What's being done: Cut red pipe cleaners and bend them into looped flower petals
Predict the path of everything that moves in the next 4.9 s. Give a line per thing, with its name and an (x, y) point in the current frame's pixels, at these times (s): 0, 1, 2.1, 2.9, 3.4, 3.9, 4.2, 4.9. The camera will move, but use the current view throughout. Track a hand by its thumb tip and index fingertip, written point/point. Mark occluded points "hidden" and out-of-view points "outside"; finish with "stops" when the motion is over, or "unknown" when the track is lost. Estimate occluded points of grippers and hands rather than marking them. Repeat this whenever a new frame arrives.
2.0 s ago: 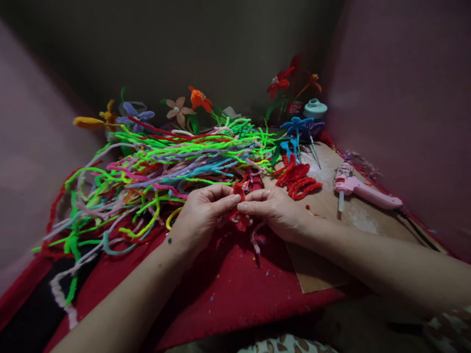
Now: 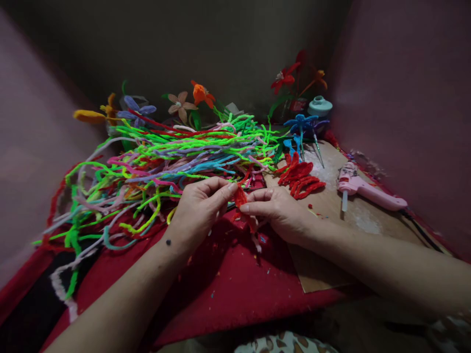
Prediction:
red pipe cleaner petal: (240, 197) (240, 191) (247, 197) (244, 191) (246, 193) (247, 194) (247, 193) (246, 211)
left hand: (240, 187)/(239, 196) (247, 194)/(243, 203) (242, 203)/(245, 209) (245, 199)/(239, 201) (245, 199)/(242, 201) (246, 206)/(245, 201) (244, 201)/(246, 201) (251, 206)/(251, 207)
right hand: (240, 209)/(251, 218) (247, 205)/(247, 204) (252, 211)/(254, 206) (242, 205)/(250, 200) (240, 207)/(244, 211) (240, 206)/(245, 212) (242, 209)/(249, 213) (239, 223)/(246, 226)

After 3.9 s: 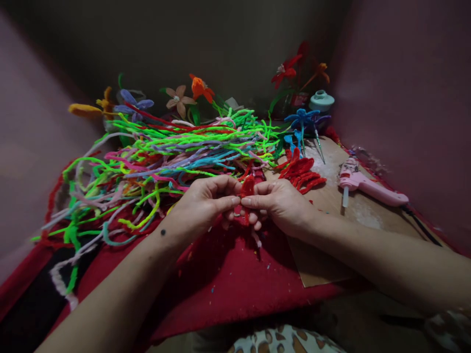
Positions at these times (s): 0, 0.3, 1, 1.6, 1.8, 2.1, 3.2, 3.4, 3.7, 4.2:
red pipe cleaner petal: (247, 189) (247, 188) (246, 207) (244, 211) (244, 210) (249, 185) (242, 186) (241, 183) (247, 183) (248, 183)
left hand: (246, 202)/(245, 197) (244, 196)/(246, 197) (251, 201)/(251, 203) (245, 193)/(247, 199) (247, 192)/(248, 202) (249, 191)/(245, 192) (252, 198)/(248, 203) (248, 192)/(242, 204) stops
right hand: (240, 202)/(245, 207) (242, 204)/(249, 209) (239, 219)/(246, 222) (241, 216)/(249, 224) (241, 218)/(254, 226) (242, 197)/(254, 208) (249, 181)/(250, 189) (250, 179)/(254, 195) (247, 183)/(257, 197) (246, 189)/(253, 196)

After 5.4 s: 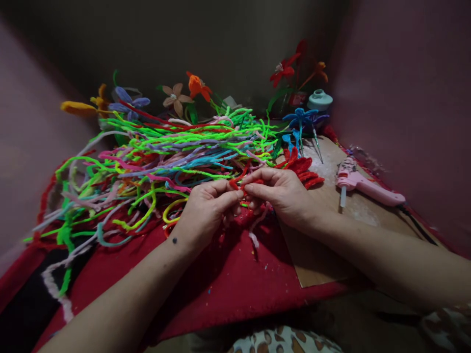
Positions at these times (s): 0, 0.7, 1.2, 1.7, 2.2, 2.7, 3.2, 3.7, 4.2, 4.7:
red pipe cleaner petal: (241, 183) (249, 182) (243, 186) (250, 181) (254, 184) (255, 184) (257, 184) (255, 182) (255, 177) (258, 185)
left hand: (245, 193)/(243, 205) (246, 190)/(243, 188) (245, 193)/(241, 194) (246, 193)/(243, 193) (243, 199)/(248, 203) (247, 195)/(245, 203) (245, 203)/(242, 211) (241, 189)/(249, 209) (241, 200)/(240, 207) (249, 202)/(253, 219)
right hand: (245, 189)/(242, 186) (243, 186)/(245, 191) (246, 179)/(245, 193) (243, 188)/(246, 191) (243, 195)/(248, 200) (247, 191)/(246, 197) (246, 195)/(254, 198) (245, 190)/(247, 194) (244, 188)/(245, 190) (244, 192)/(245, 200)

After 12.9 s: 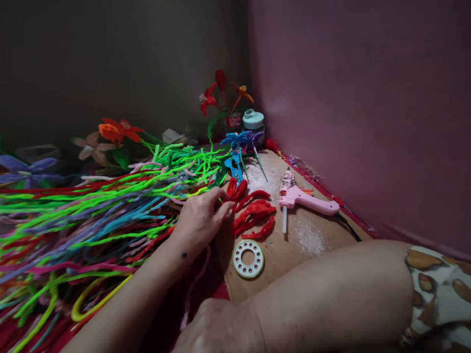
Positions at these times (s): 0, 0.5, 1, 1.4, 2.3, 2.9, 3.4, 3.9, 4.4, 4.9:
pale pink pipe cleaner: (201, 273) (201, 273) (201, 273) (200, 262) (192, 257) (192, 257) (192, 257) (192, 257) (191, 258) (157, 320)
left hand: (235, 203)/(229, 205) (265, 232)/(236, 220) (245, 217)/(229, 207) (202, 261)/(198, 251) (162, 262)/(167, 267) (146, 249)/(145, 255) outside outside (131, 302)/(143, 302) outside

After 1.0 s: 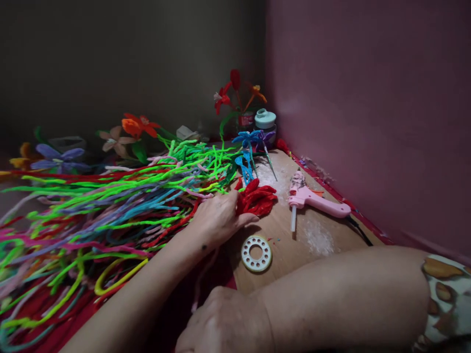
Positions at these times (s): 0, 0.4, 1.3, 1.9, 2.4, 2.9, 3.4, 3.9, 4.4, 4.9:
pale pink pipe cleaner: (204, 272) (211, 251) (201, 248) (201, 248) (201, 248) (201, 248) (200, 249) (168, 301) (144, 246) (143, 260)
left hand: (254, 213)/(239, 203) (212, 252)/(208, 242) (176, 249)/(180, 254) (162, 236)/(161, 241) outside outside (146, 282)/(156, 284) (104, 339)/outside (47, 278)/(57, 295) (41, 251)/(5, 280)

